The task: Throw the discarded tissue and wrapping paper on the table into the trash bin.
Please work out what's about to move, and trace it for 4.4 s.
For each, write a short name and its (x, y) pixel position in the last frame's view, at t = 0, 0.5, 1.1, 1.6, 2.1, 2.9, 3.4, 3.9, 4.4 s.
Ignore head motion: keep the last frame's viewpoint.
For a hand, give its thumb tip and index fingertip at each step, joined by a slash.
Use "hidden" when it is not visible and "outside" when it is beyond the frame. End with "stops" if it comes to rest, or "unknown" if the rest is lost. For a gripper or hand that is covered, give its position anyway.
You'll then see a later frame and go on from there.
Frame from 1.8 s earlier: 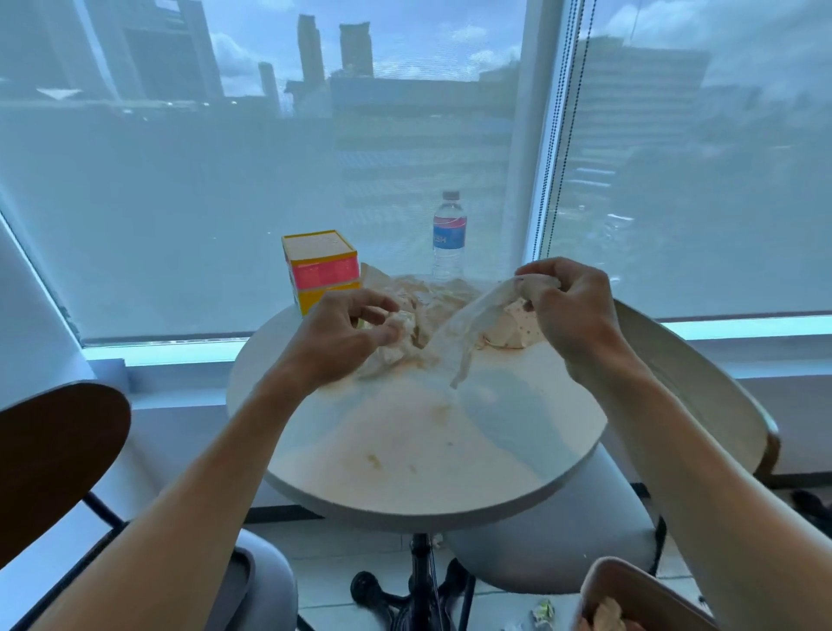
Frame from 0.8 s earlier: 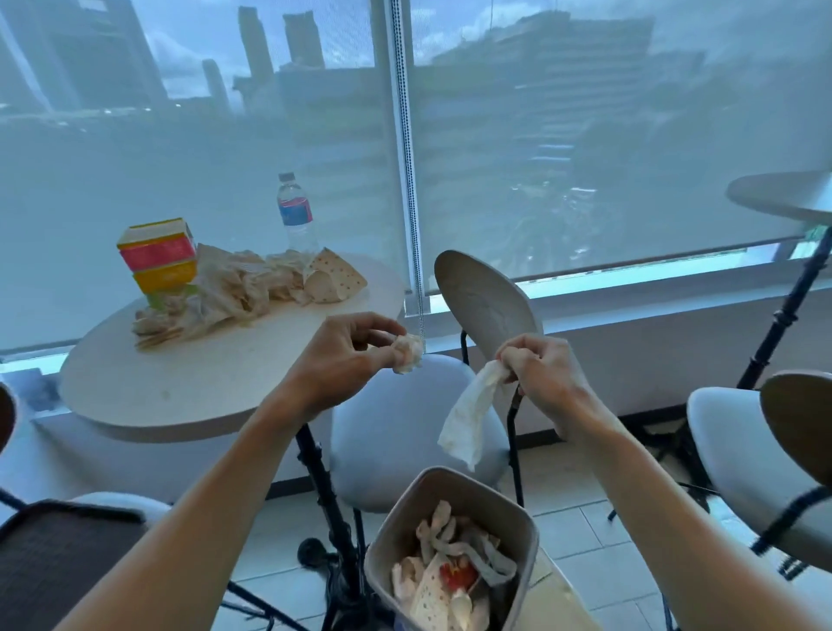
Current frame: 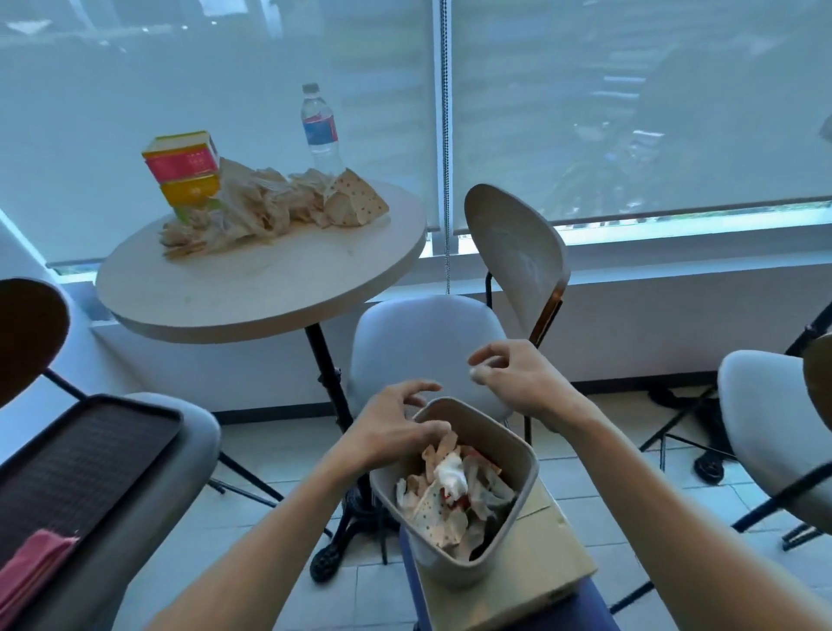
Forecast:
crumpled stained tissue: (178, 234) (178, 234) (175, 229) (172, 225) (130, 227) (238, 218) (399, 283) (435, 394) hidden
tiny tissue scrap: hidden hidden hidden hidden hidden (309, 201) (440, 326) hidden hidden
left hand: (455, 423)/(447, 384) (329, 292)/(333, 281) (186, 238)/(184, 229) (172, 224)/(176, 228) (127, 215)/(137, 228) (238, 202)/(242, 213) (401, 254)/(404, 272) (437, 366)/(440, 388) (385, 265)/(386, 256)
right hand: (470, 367)/(464, 358) (361, 298)/(356, 297) (225, 245)/(219, 248) (189, 216)/(182, 220) (190, 224)/(186, 219) (296, 201)/(285, 198) (441, 323)/(435, 325) (454, 350)/(449, 342) (400, 238)/(395, 237)

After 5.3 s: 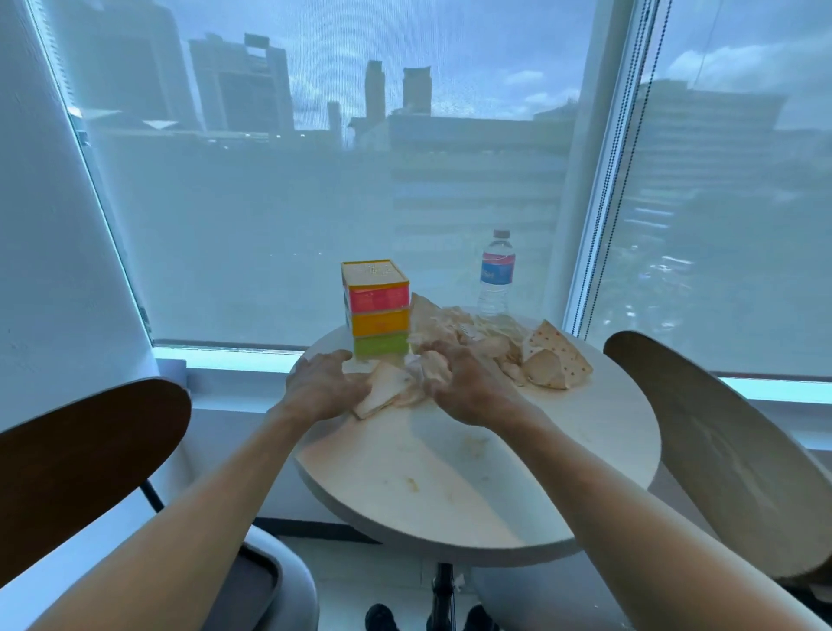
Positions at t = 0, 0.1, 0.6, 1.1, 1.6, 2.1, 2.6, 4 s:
plain folded paper wrapper: (382, 389) (382, 389) (371, 381) (421, 364) (580, 405) (727, 505) outside hidden
small white paper slip: (433, 370) (416, 372) (418, 342) (497, 329) (659, 402) outside hidden hidden
left hand: (367, 379)/(347, 352) (362, 378)/(345, 351) (361, 384)/(356, 368) (416, 376)/(404, 354) (588, 421)/(551, 389) (752, 532)/(706, 487) outside/(687, 628) (414, 381)/(412, 396)
right hand: (421, 374)/(419, 344) (411, 379)/(408, 336) (415, 334)/(417, 361) (506, 313)/(501, 332) (674, 394)/(662, 407) outside (769, 588)/(748, 575) (481, 379)/(477, 383)

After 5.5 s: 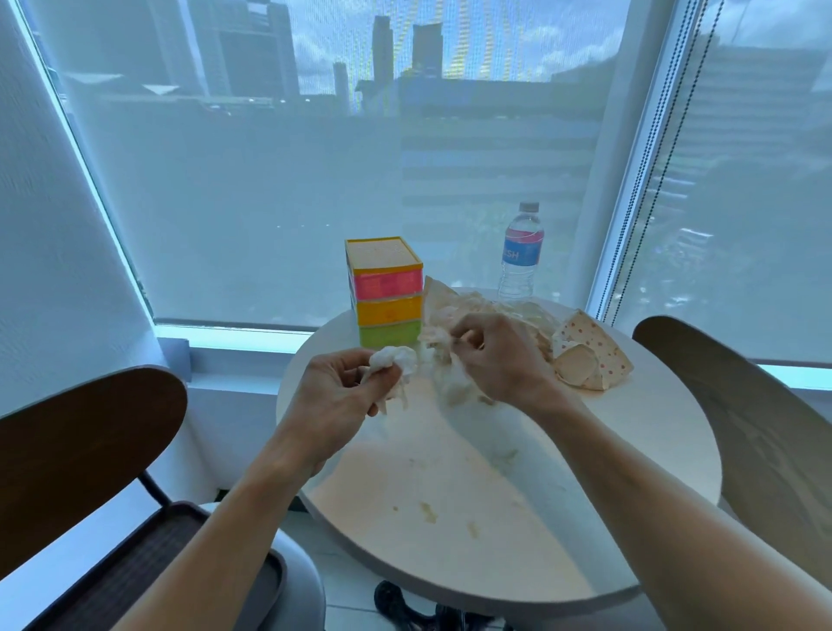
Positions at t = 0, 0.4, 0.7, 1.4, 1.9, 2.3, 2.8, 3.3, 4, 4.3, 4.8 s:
white tissue wad: (393, 366) (498, 387) (713, 469) outside outside outside hidden hidden hidden hidden hidden
narrow twisted tissue strip: (443, 347) (533, 338) (641, 403) outside hidden hidden hidden hidden hidden hidden hidden
dotted paper wrapper: (591, 354) (591, 354) (591, 354) (591, 354) (591, 354) (591, 354) (582, 347) (573, 340) (635, 365) (716, 424) (748, 613)
left hand: (400, 362)/(406, 363) (468, 370)/(473, 375) (572, 406)/(579, 410) outside outside outside (509, 351)/(501, 340) (474, 331)/(477, 316) (508, 308)/(508, 304) (556, 320)/(554, 316) (719, 483)/(741, 481)
right hand: (456, 339)/(445, 339) (563, 315)/(541, 311) (656, 378)/(647, 383) outside outside/(809, 621) (764, 501)/(758, 499) (604, 362)/(592, 354) (581, 364)/(575, 347) (647, 370)/(641, 368) (735, 437)/(733, 434) outside

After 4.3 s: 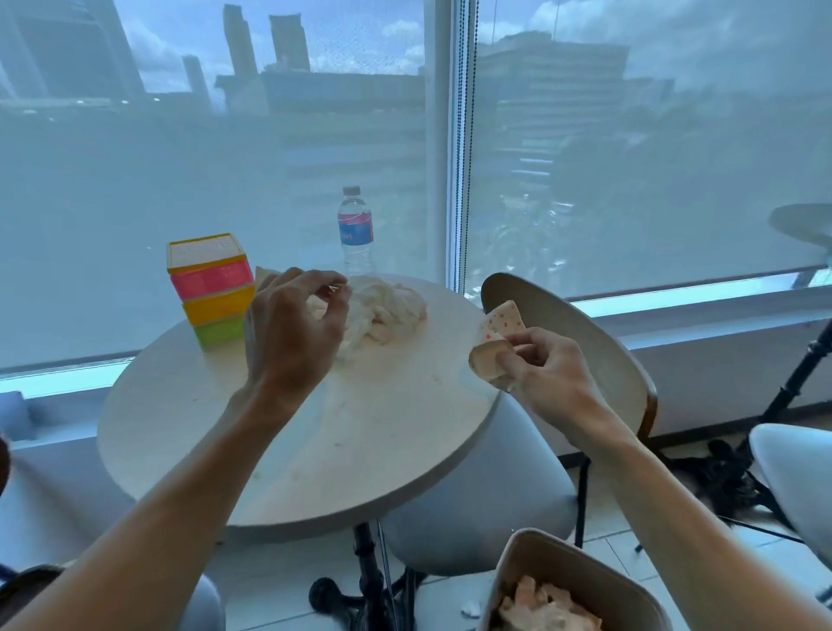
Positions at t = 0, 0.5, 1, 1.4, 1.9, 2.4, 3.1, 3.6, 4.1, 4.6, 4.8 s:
dotted paper wrapper: (497, 343) (554, 482) outside stops
small clear plastic spoon: hidden (479, 392) (574, 548) hidden hidden hidden hidden hidden hidden hidden hidden
thin crumpled white tissue: hidden (442, 362) (442, 362) (442, 362) (442, 362) (409, 347) (414, 313) (532, 380) (576, 561) outside outside
folded cream tissue: hidden hidden (370, 360) (370, 360) (370, 360) (370, 360) (377, 342) (485, 355) (597, 481) (564, 604) hidden
left hand: (342, 281)/(343, 279) (441, 375)/(448, 368) (546, 533)/(557, 529) (558, 567)/(551, 534) (449, 421)/(451, 407) (351, 358)/(350, 336) (380, 347)/(374, 355) (489, 353)/(485, 361) (602, 484)/(592, 486) (586, 619)/(562, 576) (590, 585)/(569, 542)
right hand: (496, 348)/(494, 346) (564, 492)/(558, 483) (586, 582)/(578, 572) (591, 518)/(582, 514) (500, 386)/(490, 382) (429, 347)/(418, 341) (417, 296)/(416, 302) (536, 368)/(531, 371) (581, 543)/(565, 545) (595, 551)/(581, 545) (594, 519)/(579, 514)

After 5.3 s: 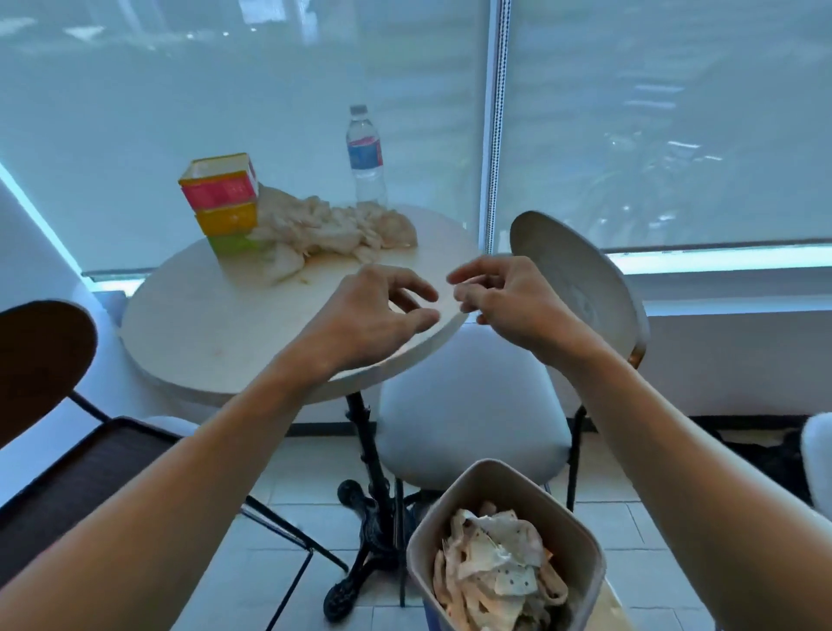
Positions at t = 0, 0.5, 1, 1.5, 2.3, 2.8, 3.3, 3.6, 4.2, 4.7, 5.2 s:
crumpled beige tissue ball: (394, 229) (394, 229) (384, 174) (331, 167) (340, 200) (422, 292) (499, 478) (502, 594) hidden hidden hidden
small stained tissue strip: hidden hidden (370, 216) (369, 210) (387, 211) (486, 312) (524, 577) hidden hidden hidden hidden
large crumpled white tissue: hidden hidden hidden hidden hidden hidden (379, 222) (379, 222) (379, 222) (379, 222) (349, 177)
left hand: (440, 311)/(444, 298) (354, 241)/(357, 238) (362, 184)/(364, 159) (332, 166)/(334, 158) (347, 200)/(347, 193) (428, 280)/(427, 280) (499, 477)/(492, 450) (508, 524)/(504, 470) (420, 303)/(424, 287) (322, 243)/(324, 235) (313, 197)/(318, 174)
right hand: (460, 289)/(447, 285) (399, 226)/(406, 199) (389, 167)/(385, 160) (370, 215)/(365, 202) (410, 194)/(404, 197) (502, 296)/(497, 296) (535, 501)/(535, 500) (535, 445)/(531, 443) (439, 264)/(435, 266) (386, 225)/(379, 209) (368, 172)/(363, 179)

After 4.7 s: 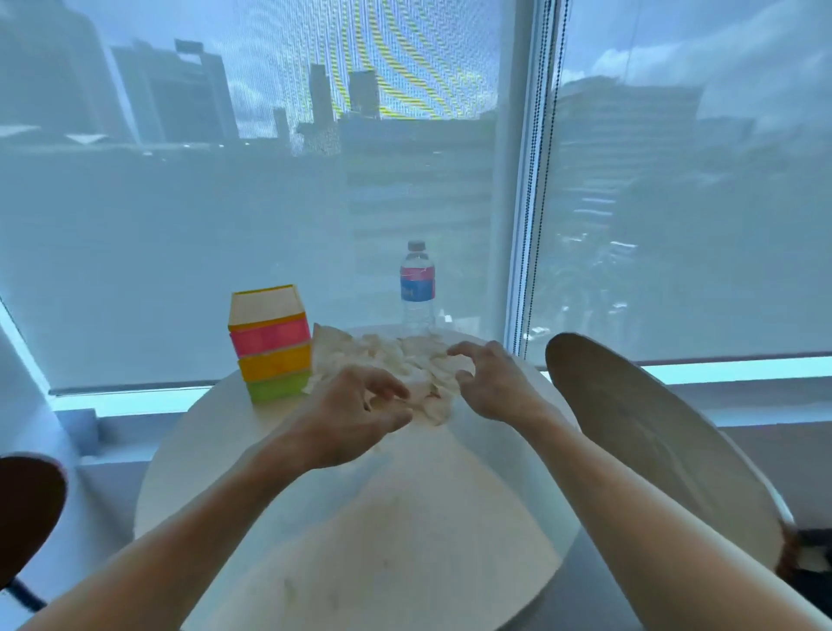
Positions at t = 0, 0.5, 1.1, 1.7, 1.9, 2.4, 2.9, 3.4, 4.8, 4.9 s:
large crumpled white tissue: (435, 356) (422, 323) (371, 311) (379, 330) (408, 349) (596, 521) outside outside hidden hidden
small translucent paper scrap: hidden hidden (422, 345) (431, 341) (455, 336) (613, 506) hidden hidden hidden hidden
thin white tissue sheet: hidden hidden hidden hidden hidden hidden hidden hidden (377, 355) (377, 335)
left hand: (412, 411)/(413, 400) (393, 350)/(395, 322) (359, 315)/(369, 315) (369, 335)/(369, 338) (399, 354)/(404, 354) (595, 500)/(611, 491) outside outside (352, 352)/(348, 320) (357, 339)/(354, 310)
right hand: (460, 372)/(446, 351) (447, 319)/(443, 327) (420, 323)/(411, 317) (435, 338)/(429, 339) (455, 337)/(452, 338) (607, 498)/(604, 503) outside outside (408, 319)/(401, 320) (414, 295)/(404, 301)

